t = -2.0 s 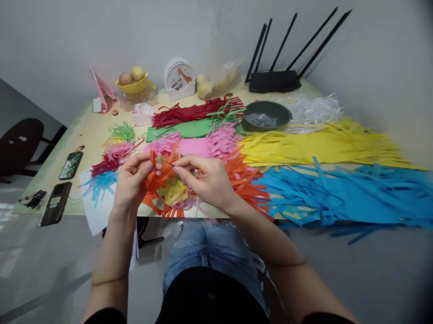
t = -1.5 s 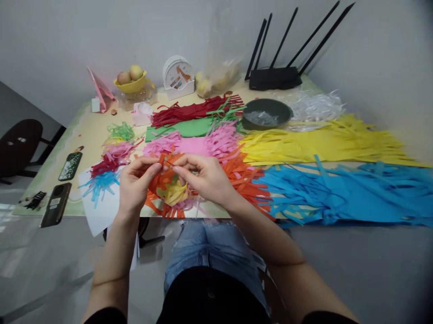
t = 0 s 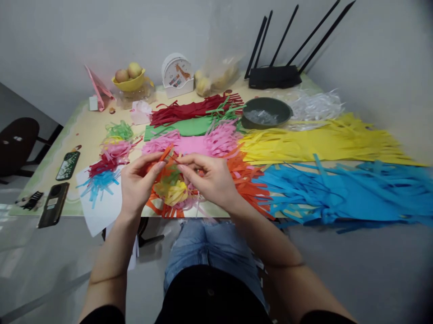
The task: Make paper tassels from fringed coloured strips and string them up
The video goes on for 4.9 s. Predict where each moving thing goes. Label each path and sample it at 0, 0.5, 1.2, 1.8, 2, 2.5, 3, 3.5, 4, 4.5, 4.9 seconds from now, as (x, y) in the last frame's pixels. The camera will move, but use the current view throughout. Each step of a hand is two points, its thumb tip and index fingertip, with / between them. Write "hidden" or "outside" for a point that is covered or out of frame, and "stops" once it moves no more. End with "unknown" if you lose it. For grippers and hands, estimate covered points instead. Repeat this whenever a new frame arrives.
orange paper tassel: (157, 166) (156, 161) (148, 179) (148, 179) (148, 179) hidden hidden hidden hidden hidden hidden
blue paper tassel: (99, 183) (99, 183) (103, 183) (135, 171) (151, 175) (158, 178) (170, 189) (174, 195) stops
dark red paper tassel: (104, 166) (104, 166) (104, 166) (104, 166) (104, 166) (104, 166) (104, 166) (125, 164) (150, 177) (157, 176) (158, 178)
white ribbon with needle: hidden hidden (198, 181) (197, 201) (198, 197) (201, 188) (205, 179) (198, 169) hidden hidden hidden
left hand: (165, 162)/(163, 155) (176, 171)/(178, 167) (110, 184)/(115, 179) (136, 161)/(133, 158) (154, 162)/(153, 160) (161, 167)/(160, 161) (163, 177)/(162, 177) (122, 163)/(126, 159) (153, 169)/(148, 154) (158, 172)/(155, 160) (154, 179)/(164, 167)
right hand: (179, 168)/(174, 166) (175, 167)/(174, 159) (209, 139)/(213, 140) (172, 165)/(175, 168) (170, 164)/(173, 167) (172, 162)/(174, 160) (239, 121)/(236, 129) (212, 135)/(212, 139) (167, 163)/(167, 162) (170, 166)/(171, 168) (170, 167)/(167, 154)

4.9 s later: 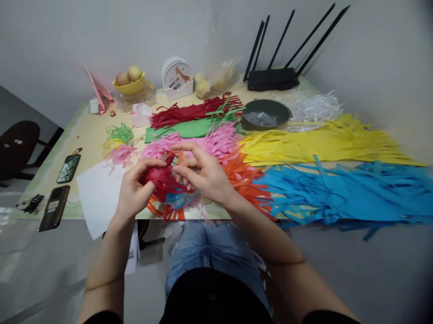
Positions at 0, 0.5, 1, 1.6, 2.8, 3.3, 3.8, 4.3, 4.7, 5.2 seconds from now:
dark red paper tassel: (161, 180) (177, 183) (150, 164) (150, 164) (150, 164) (150, 164) hidden hidden hidden hidden
pink paper tassel: (121, 154) (121, 154) (130, 153) (154, 160) (157, 156) (171, 175) stops
yellow paper tassel: (114, 144) (114, 144) (114, 144) (114, 144) (114, 144) (119, 154) (153, 159) (154, 157) (167, 158) (156, 171)
white ribbon with needle: hidden (196, 162) (203, 152) hidden hidden (187, 163) hidden hidden hidden (188, 156)
left hand: (156, 181)/(165, 169) (164, 187)/(180, 184) (136, 137)/(133, 143) (159, 156)/(151, 155) (180, 177)/(179, 184) (137, 149)/(133, 153) (160, 155)/(156, 149) (165, 156)/(161, 152) (172, 164)/(172, 165) (162, 158)/(160, 161)
right hand: (172, 169)/(169, 156) (205, 139)/(206, 144) (217, 130)/(221, 135) (169, 160)/(170, 162) (183, 154)/(190, 156) (203, 133)/(204, 137) (166, 157)/(166, 158) (170, 159)/(170, 162) (169, 158)/(172, 157) (191, 144)/(193, 147)

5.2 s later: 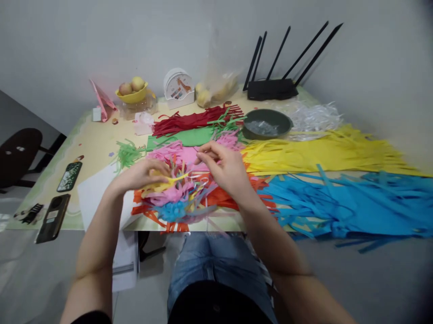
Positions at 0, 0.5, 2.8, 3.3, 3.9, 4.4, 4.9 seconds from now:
yellow paper tassel: (161, 184) (163, 173) hidden hidden hidden hidden hidden
green paper tassel: (129, 154) (134, 156) (148, 131) (155, 145) hidden hidden hidden
multicoloured tassel garland bunch: (176, 193) (176, 193) (174, 151) (178, 159) (161, 188) (175, 193) (185, 188)
white ribbon with needle: (193, 167) (201, 165) hidden (333, 76) (104, 160) (258, 134) (265, 118)
left hand: (166, 168)/(163, 170) (137, 145)/(137, 144) (147, 135)/(147, 124) (219, 186)/(213, 182) (89, 151)/(89, 136) (213, 145)/(203, 139) (246, 157)/(235, 144)

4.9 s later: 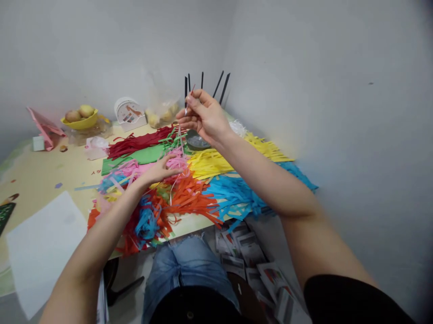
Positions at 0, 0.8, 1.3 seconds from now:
multicoloured tassel garland bunch: (139, 209) (123, 215) (127, 214)
white ribbon with needle: (181, 144) (168, 143) (183, 158)
right hand: (183, 91)/(187, 99) (273, 94)/(267, 94) (185, 137)/(184, 137)

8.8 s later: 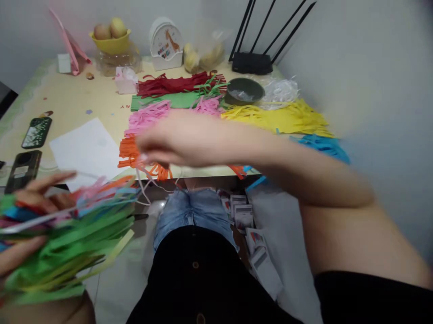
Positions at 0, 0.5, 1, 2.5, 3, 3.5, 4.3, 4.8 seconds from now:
multicoloured tassel garland bunch: hidden hidden hidden (120, 101) (176, 126) (149, 135) (110, 113) (122, 126)
white ribbon with needle: (144, 184) hidden hidden (134, 80) (164, 68) (123, 122) hidden hidden

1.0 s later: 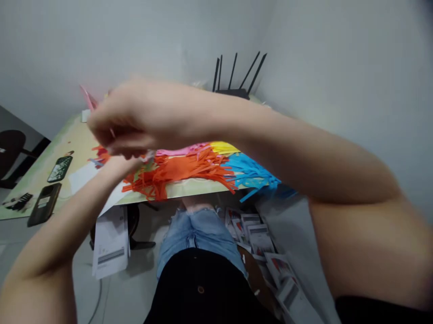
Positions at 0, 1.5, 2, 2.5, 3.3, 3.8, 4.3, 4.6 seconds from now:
multicoloured tassel garland bunch: hidden (122, 143) (164, 155) (145, 163) (118, 148) (128, 157) stops
white ribbon with needle: hidden (131, 128) (151, 119) (125, 156) hidden hidden hidden hidden
white printed packaging card: (111, 243) (111, 243) (111, 243) (111, 243) (111, 243) (111, 243) (110, 254) (88, 264)
right hand: (117, 136)/(121, 145) (166, 150)/(165, 152) (152, 102)/(149, 107) (153, 155)/(148, 153) (124, 149)/(115, 140) (124, 160)/(122, 148) unknown

